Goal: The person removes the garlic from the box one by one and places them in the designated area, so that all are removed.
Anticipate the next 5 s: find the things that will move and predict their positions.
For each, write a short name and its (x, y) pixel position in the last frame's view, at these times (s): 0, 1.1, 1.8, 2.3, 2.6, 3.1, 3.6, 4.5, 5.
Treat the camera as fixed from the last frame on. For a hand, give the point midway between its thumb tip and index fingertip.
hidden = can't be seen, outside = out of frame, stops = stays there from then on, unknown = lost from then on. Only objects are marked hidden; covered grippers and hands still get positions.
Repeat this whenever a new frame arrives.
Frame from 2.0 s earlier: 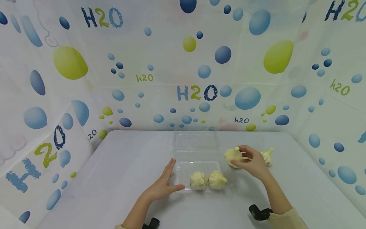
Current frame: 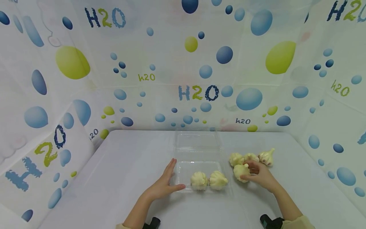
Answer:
white garlic bulb: (242, 172) (237, 168) (234, 173) stops
right hand: (238, 170) (237, 167) (238, 163) (240, 158) (240, 156) (236, 155) (227, 154) (209, 157) (200, 160)

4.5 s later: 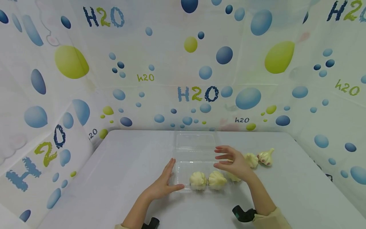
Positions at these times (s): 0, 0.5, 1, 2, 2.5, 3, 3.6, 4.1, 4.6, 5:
white garlic bulb: (198, 181) (198, 181) (198, 181) (198, 181) (197, 181) (197, 181) (196, 178) (195, 173) (197, 168) (201, 166)
right hand: (210, 156) (201, 159) (194, 163) (187, 175) (185, 176) (186, 178) (187, 178) (185, 172) (188, 167) (192, 165)

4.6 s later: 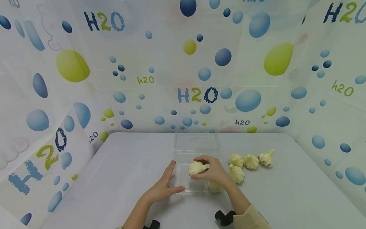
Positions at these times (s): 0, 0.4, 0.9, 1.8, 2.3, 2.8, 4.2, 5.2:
white garlic bulb: (197, 169) (201, 167) (208, 163) (227, 158) (239, 156) (248, 153) (255, 164) (254, 169)
right hand: (188, 169) (193, 167) (200, 162) (219, 156) (230, 154) (240, 152) (248, 160) (246, 167)

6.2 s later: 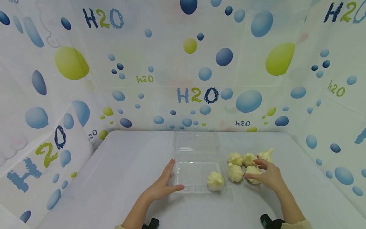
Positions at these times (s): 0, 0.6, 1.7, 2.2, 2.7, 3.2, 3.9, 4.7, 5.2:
right hand: (245, 167) (248, 160) (240, 157) (230, 157) (221, 159) (215, 162) (207, 172) (202, 178) (200, 180)

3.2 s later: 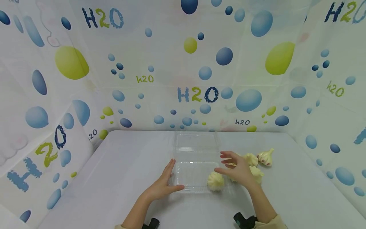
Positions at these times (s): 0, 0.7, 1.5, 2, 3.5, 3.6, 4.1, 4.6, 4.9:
white garlic bulb: (215, 181) (215, 181) (208, 181) (207, 180) (219, 159) (221, 158) (232, 156) (246, 152) (253, 151)
right hand: (213, 161) (205, 170) (200, 176) (198, 178) (210, 157) (212, 156) (224, 153) (238, 149) (245, 148)

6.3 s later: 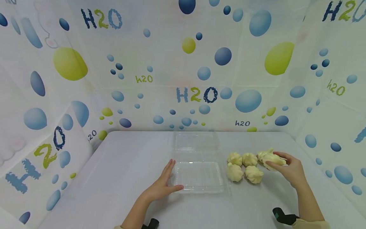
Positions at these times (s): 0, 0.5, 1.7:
white garlic bulb: (272, 162) (271, 167) (269, 172)
right hand: (266, 157) (265, 163) (261, 167)

